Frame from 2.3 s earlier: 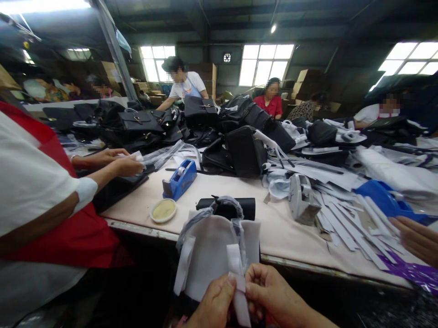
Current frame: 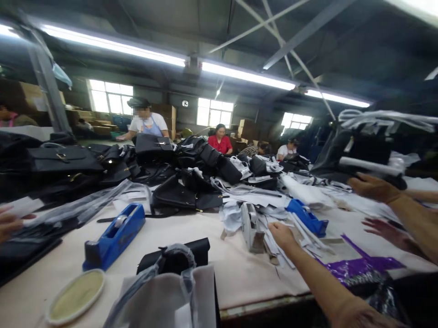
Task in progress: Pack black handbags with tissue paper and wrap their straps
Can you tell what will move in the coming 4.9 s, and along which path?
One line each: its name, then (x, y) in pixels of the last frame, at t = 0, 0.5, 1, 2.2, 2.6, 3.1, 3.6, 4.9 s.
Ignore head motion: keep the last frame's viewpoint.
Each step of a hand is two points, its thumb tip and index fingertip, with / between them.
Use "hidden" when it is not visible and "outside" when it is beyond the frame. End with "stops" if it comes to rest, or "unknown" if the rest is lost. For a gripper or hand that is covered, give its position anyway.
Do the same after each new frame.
right hand: (269, 223)/(270, 229) (259, 229)/(261, 236) (236, 295)/(242, 307) outside outside outside outside outside

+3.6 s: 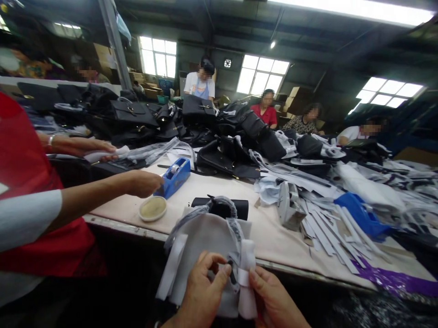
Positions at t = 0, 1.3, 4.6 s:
black handbag with white padding: (211, 255) (211, 255) (247, 230)
white wrapping paper strip: (244, 277) (239, 269) hidden
left hand: (231, 266)/(229, 268) (250, 262)/(245, 257) (219, 191)/(226, 196)
right hand: (247, 269)/(236, 271) (249, 260)/(242, 265) (231, 250)/(218, 256)

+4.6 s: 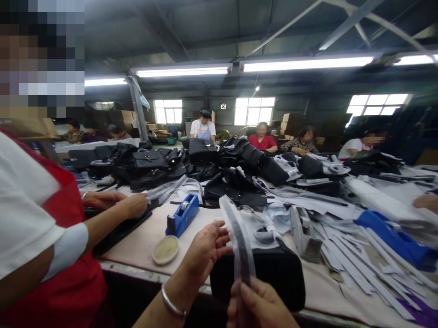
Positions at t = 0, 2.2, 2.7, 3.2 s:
black strap in clear sleeve: (240, 246) (219, 228) hidden hidden
left hand: (222, 223)/(229, 228) (244, 264)/(244, 274) unknown

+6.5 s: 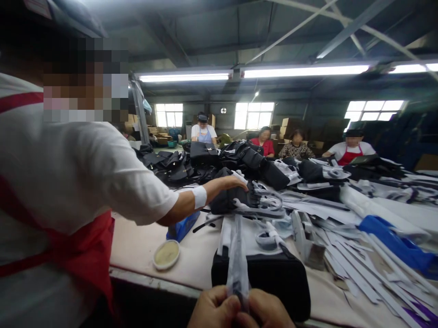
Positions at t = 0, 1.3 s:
black strap in clear sleeve: (237, 264) (232, 218)
left hand: (239, 296)/(247, 302) (235, 228)/(233, 235)
right hand: (238, 312)/(238, 316) (229, 216)/(236, 223)

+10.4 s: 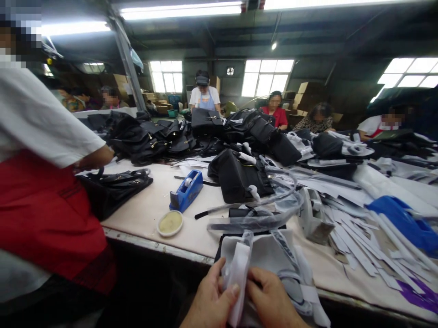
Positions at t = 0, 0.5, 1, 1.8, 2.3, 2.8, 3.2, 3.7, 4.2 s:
black handbag with white padding: (264, 273) (255, 275) (257, 272) (256, 272) (258, 275) (257, 275) stops
white wrapping paper strip: (236, 278) (239, 292) (240, 292) (236, 287) (240, 293) (240, 296) (226, 307) (234, 304) hidden
right hand: (242, 283)/(235, 288) (244, 306)/(241, 309) unknown

